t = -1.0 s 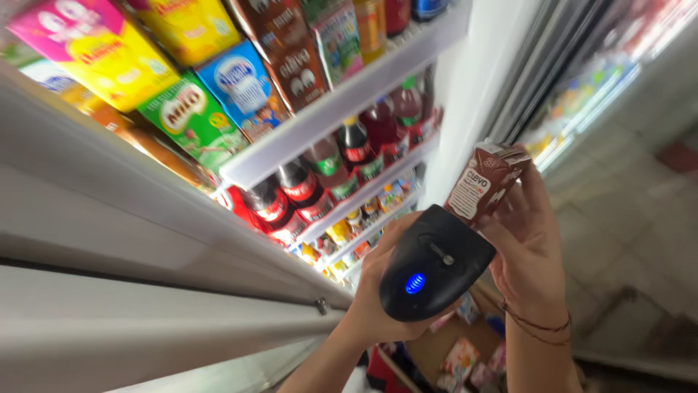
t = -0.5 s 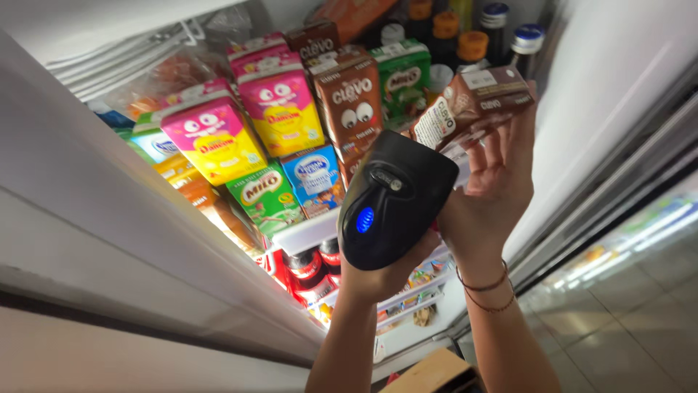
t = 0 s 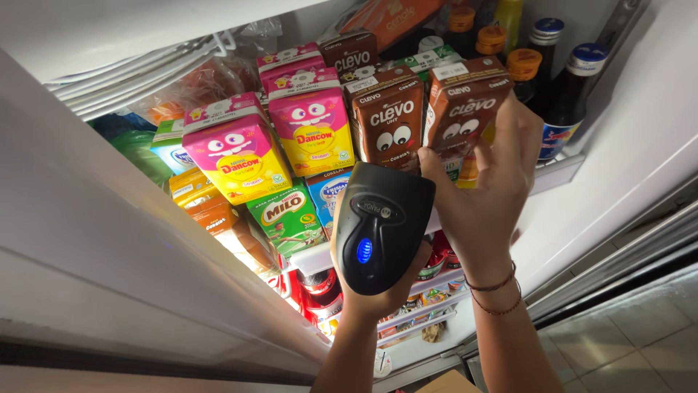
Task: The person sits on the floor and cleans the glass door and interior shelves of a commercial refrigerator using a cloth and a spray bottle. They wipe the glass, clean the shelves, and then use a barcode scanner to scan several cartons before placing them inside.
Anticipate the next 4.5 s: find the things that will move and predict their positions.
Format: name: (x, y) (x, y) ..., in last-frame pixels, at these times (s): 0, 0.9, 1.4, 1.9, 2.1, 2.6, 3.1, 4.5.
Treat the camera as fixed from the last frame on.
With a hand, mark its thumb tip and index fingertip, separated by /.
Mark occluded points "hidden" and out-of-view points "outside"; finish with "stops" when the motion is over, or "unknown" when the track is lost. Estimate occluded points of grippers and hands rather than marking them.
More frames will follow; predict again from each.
black barcode scanner: (382, 226) (396, 214) (422, 256) outside outside outside outside outside
left hand: (425, 242)/(404, 215) (436, 239)/(421, 217) (456, 289)/(446, 266) outside outside outside outside outside
right hand: (423, 151)/(491, 91) (460, 144)/(498, 108) (506, 229)/(544, 215) outside outside outside outside outside

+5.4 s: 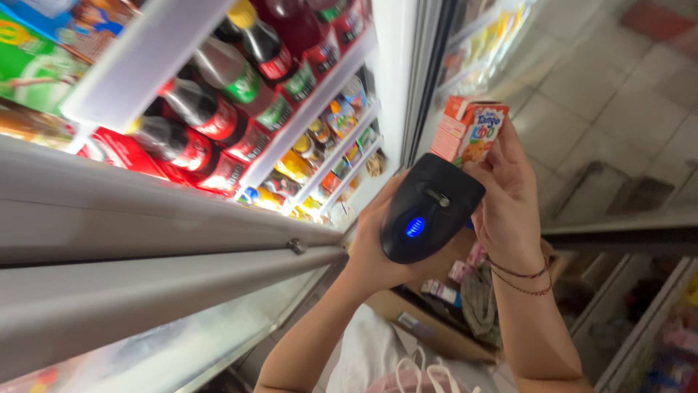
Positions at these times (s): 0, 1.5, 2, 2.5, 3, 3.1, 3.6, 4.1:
black barcode scanner: (430, 207) outside outside outside outside outside (389, 105) (428, 209)
orange Tango Kido milk carton: (469, 131) hidden hidden hidden outside outside hidden hidden
left hand: (446, 241)/(434, 190) outside outside outside outside outside (417, 126)/(406, 113) (442, 225)/(436, 222)
right hand: (466, 165)/(489, 106) outside outside outside outside outside (439, 54)/(475, 15) (472, 205)/(483, 196)

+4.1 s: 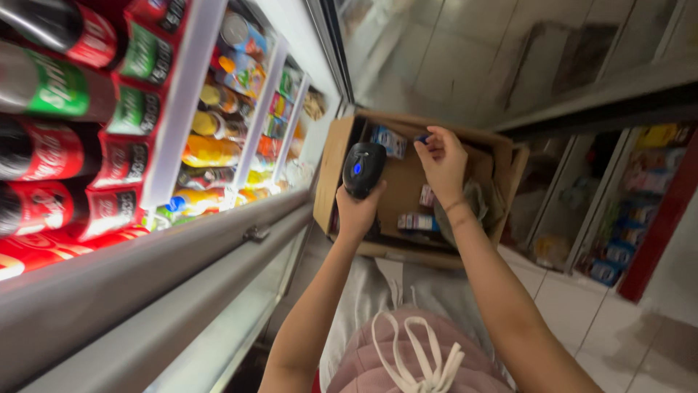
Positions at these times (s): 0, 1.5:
black barcode scanner: (363, 169) (398, 213)
left hand: (383, 184)/(376, 180) (421, 235)/(417, 224)
right hand: (416, 144)/(427, 130) (465, 173)/(448, 149)

